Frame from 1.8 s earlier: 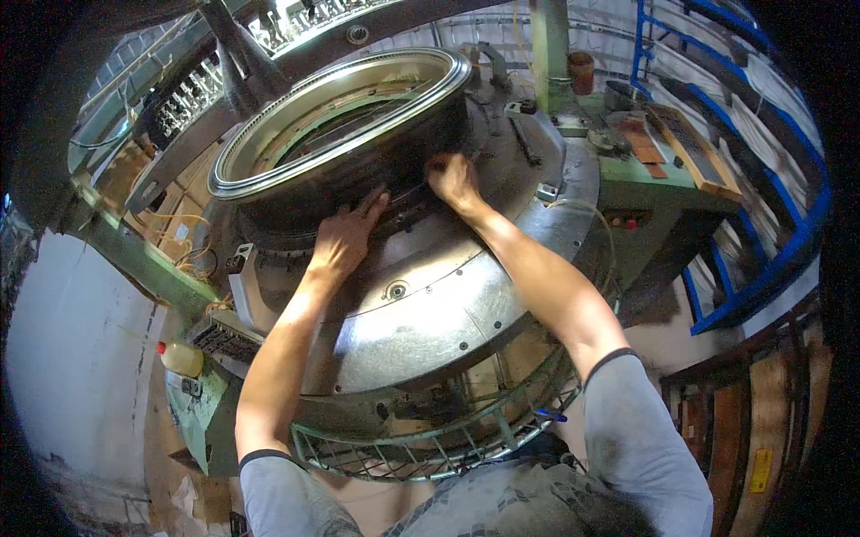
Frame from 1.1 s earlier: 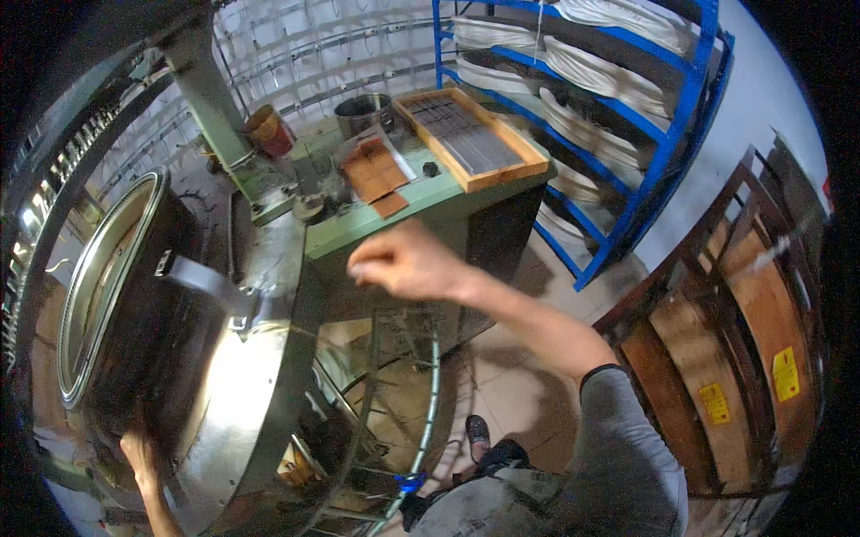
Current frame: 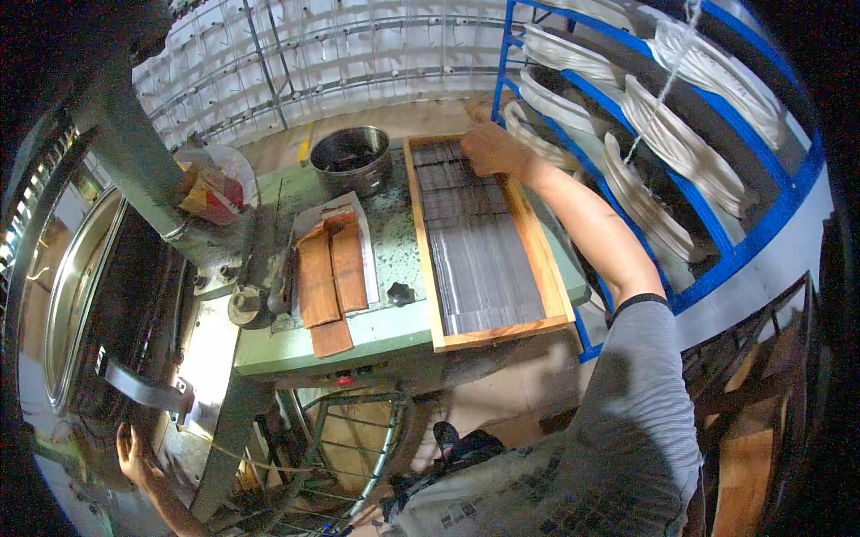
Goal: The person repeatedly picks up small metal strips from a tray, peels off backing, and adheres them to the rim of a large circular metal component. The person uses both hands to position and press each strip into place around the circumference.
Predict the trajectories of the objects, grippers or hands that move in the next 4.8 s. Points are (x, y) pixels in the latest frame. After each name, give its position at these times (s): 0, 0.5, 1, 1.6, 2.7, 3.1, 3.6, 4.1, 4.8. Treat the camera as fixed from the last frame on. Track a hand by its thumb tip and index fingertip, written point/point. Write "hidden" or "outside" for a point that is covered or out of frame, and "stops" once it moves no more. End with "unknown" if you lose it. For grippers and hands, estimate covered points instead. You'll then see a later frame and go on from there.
bundle of thin metal strips: hidden hidden hidden hidden (234, 531) outside outside outside outside
left hand: (131, 429)/(122, 419) (151, 476)/(139, 464) (174, 484)/(161, 470) (203, 474)/(195, 462) (252, 536)/(244, 529) outside outside outside outside
right hand: (482, 160)/(480, 155) (476, 160)/(478, 155) (473, 156)/(470, 154) (476, 152)/(473, 148) outside/(261, 533) outside/(223, 529) outside/(217, 523) outside outside

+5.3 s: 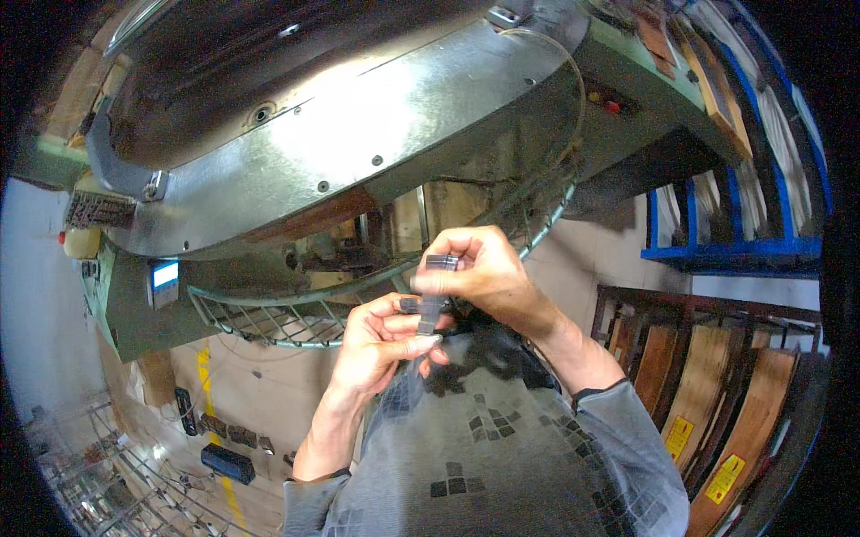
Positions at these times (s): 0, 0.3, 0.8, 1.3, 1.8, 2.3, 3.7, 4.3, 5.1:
bundle of thin metal strips: (431, 303) (433, 298) (421, 269) (412, 247) (413, 278) (415, 279) (399, 282) (393, 267) (248, 10)
small dark stack of metal strips: (408, 305) (408, 300) (403, 275) (391, 248) (392, 283) (397, 285) (380, 290) (376, 283) (225, 21)
left hand: (427, 338)/(427, 303) (431, 333)/(426, 296) (433, 297)/(421, 271) (431, 269)/(412, 243) (427, 303)/(407, 273) (434, 314)/(421, 279) (409, 301)/(395, 276) (406, 288)/(385, 266) (253, 11)/(252, 7)
right hand: (418, 275)/(417, 275) (434, 267)/(429, 272) (413, 251)/(406, 254) (396, 219)/(384, 221) (401, 257)/(392, 246) (399, 255)/(391, 245) (424, 213)/(381, 270) (399, 285)/(373, 252) (313, 33)/(302, 29)

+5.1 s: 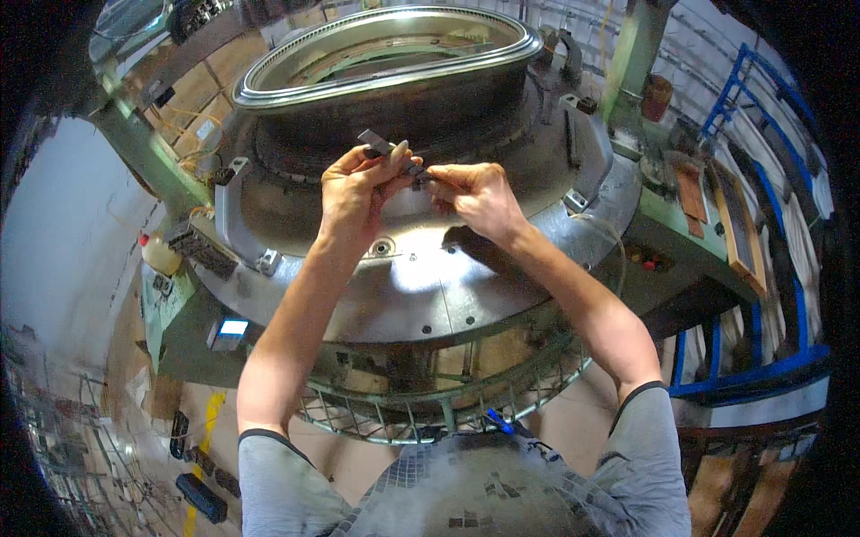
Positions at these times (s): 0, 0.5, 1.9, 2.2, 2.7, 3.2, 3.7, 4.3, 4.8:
bundle of thin metal strips: (391, 152) (394, 143) (422, 126) stops
left hand: (396, 156)/(394, 149) (394, 150)/(398, 141) (387, 166)/(399, 160) (387, 164)/(400, 160) (387, 165)/(400, 162) (389, 164)/(402, 161) (390, 164)/(399, 164) (391, 164)/(408, 159) (393, 163)/(410, 158)
right hand: (435, 191)/(426, 182) (415, 181)/(420, 188) (432, 162)/(436, 170) stops

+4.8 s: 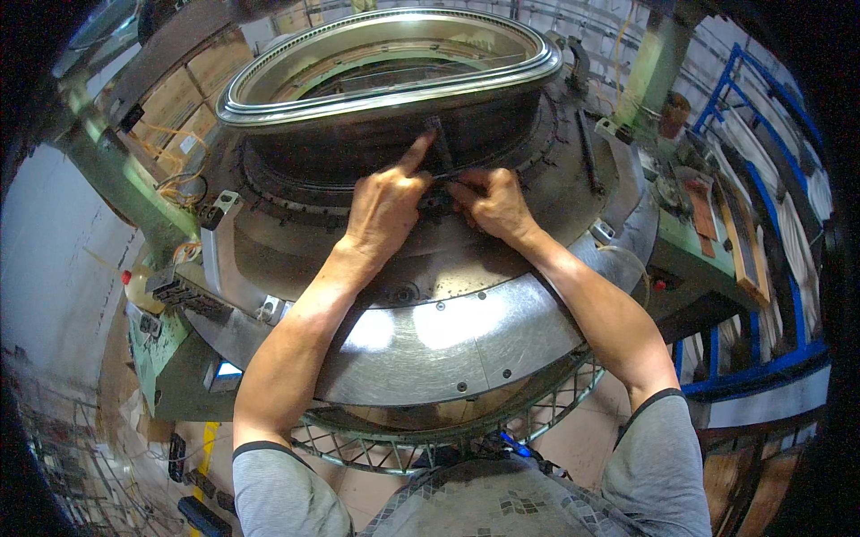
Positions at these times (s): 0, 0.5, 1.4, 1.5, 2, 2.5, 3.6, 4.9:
left hand: (406, 190)/(425, 183) (404, 188)/(416, 188) (404, 191)/(423, 184) (403, 191)/(423, 184) (404, 190)/(423, 183) (408, 187)/(416, 188) (408, 184)/(420, 176) (403, 189)/(399, 194)
right hand: (452, 188)/(451, 188) (453, 190)/(453, 190) (451, 190)/(451, 186) (451, 190)/(451, 186) (450, 184)/(452, 187) (449, 183)/(453, 191) (451, 185)/(456, 190) (456, 209)/(463, 214)

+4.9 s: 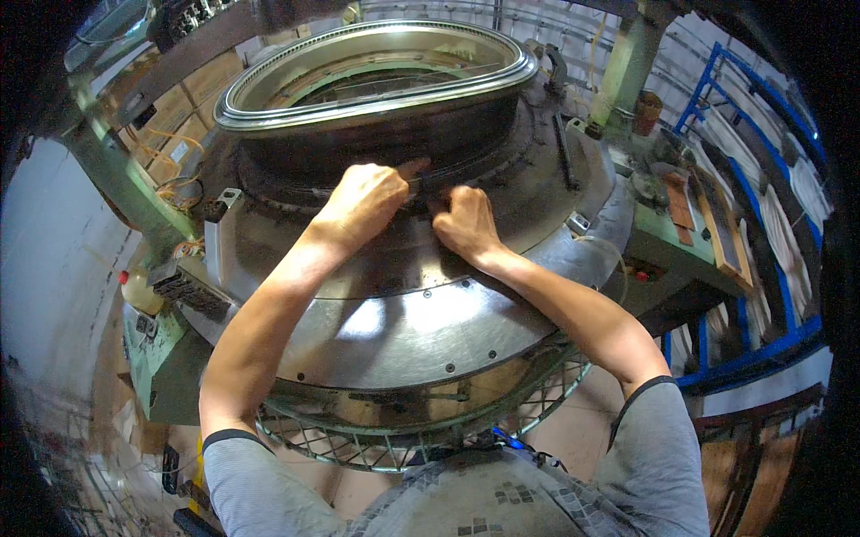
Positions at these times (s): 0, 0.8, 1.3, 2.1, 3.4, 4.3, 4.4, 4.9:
small dark stack of metal strips: hidden (299, 165) (300, 164) hidden (401, 161) hidden hidden hidden
left hand: (391, 189)/(387, 194) (379, 158)/(368, 166) (389, 159)/(373, 166) (372, 175)/(376, 171) (422, 170)/(423, 160) (406, 184)/(417, 180) stops
right hand: (440, 207)/(447, 213) (411, 156)/(441, 147) (409, 155)/(429, 149) (422, 148)/(408, 139) (450, 192)/(450, 203) (451, 183)/(450, 189) stops

